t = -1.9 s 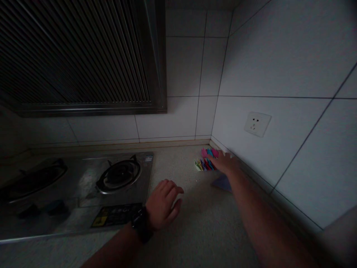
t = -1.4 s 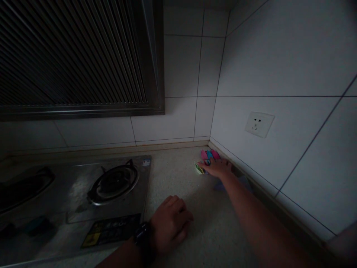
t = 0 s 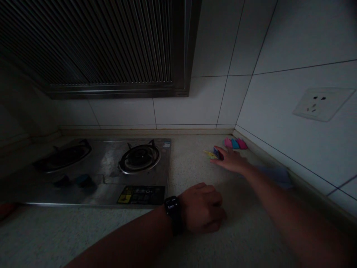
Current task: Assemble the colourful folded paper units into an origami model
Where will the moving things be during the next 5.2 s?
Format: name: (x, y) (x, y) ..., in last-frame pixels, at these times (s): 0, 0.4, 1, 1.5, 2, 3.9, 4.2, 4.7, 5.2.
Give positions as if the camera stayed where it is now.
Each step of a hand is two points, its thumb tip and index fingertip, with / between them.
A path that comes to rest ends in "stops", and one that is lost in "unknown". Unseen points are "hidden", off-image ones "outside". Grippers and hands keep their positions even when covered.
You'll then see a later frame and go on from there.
bunch of small colourful folded paper units: (215, 154) (211, 156) (210, 158) (214, 156) (177, 153) (169, 172) (163, 171) (164, 169) (158, 166)
left hand: (223, 225)/(221, 216) (222, 224)/(224, 216) (217, 217)/(222, 213) (216, 216)/(221, 213) (216, 215)/(219, 211) (216, 218)/(219, 215) (217, 223)/(216, 218) stops
right hand: (211, 160)/(217, 147) (212, 164)/(206, 153) (211, 162)/(203, 155) (210, 153)/(208, 145) (177, 146)/(175, 140) (164, 168)/(168, 153) (161, 181)/(169, 155) (169, 163)/(167, 156) (164, 150)/(163, 139)

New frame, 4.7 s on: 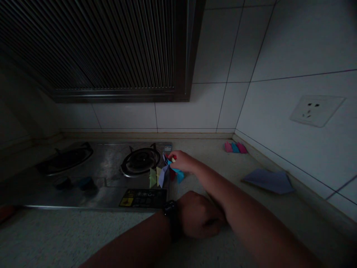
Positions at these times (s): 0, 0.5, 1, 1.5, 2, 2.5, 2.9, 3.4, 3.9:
bunch of small colourful folded paper units: (166, 172) (161, 169) (159, 170) (163, 169) (166, 172) stops
stack of large pastel folded paper units: (270, 181) (270, 181) (270, 181) (270, 181) (270, 181) (266, 183) (257, 171) (205, 173) (206, 172)
teal, yellow and green folded paper units: hidden hidden hidden hidden hidden hidden hidden (202, 172) (196, 168)
left hand: (219, 228)/(220, 225) (218, 227)/(221, 223) (218, 228)/(217, 225) (217, 227)/(216, 225) (217, 223)/(219, 222) (214, 222)/(222, 222) (210, 215)/(218, 215) (209, 194)/(196, 160) (201, 177)/(196, 168)
right hand: (170, 166)/(168, 160) (165, 153)/(165, 142) (157, 189)/(158, 158) (170, 166)/(166, 159) (167, 152)/(165, 146) (255, 186)/(240, 161) (245, 172)/(241, 162) (202, 170)/(196, 164) (206, 162)/(199, 161)

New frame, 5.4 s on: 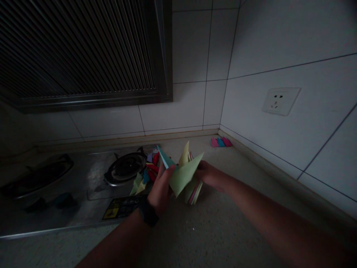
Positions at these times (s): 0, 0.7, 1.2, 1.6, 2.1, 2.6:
stack of large pastel folded paper units: (191, 174) (192, 172) (192, 174) (188, 174) (182, 173) (184, 171)
teal, yellow and green folded paper units: (178, 171) (154, 150) (165, 160) stops
left hand: (175, 166)/(174, 160) (163, 159)/(153, 155) (150, 158)/(136, 143) (194, 184)/(180, 158) (182, 169)/(181, 161) (178, 166)/(177, 161)
right hand: (185, 174)/(180, 170) (190, 157)/(188, 158) (189, 158)/(188, 159) (185, 168)/(181, 161) (185, 170)/(183, 162) (187, 168)/(185, 162)

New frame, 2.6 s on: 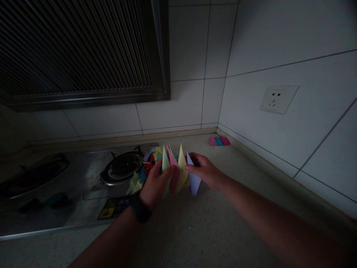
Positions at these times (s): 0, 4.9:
bunch of small colourful folded paper units: (142, 174) (146, 160)
stack of large pastel folded paper units: (180, 170) (157, 158)
left hand: (175, 165)/(175, 159) (161, 163)/(156, 157)
right hand: (184, 167)/(183, 161) (156, 151)/(157, 153)

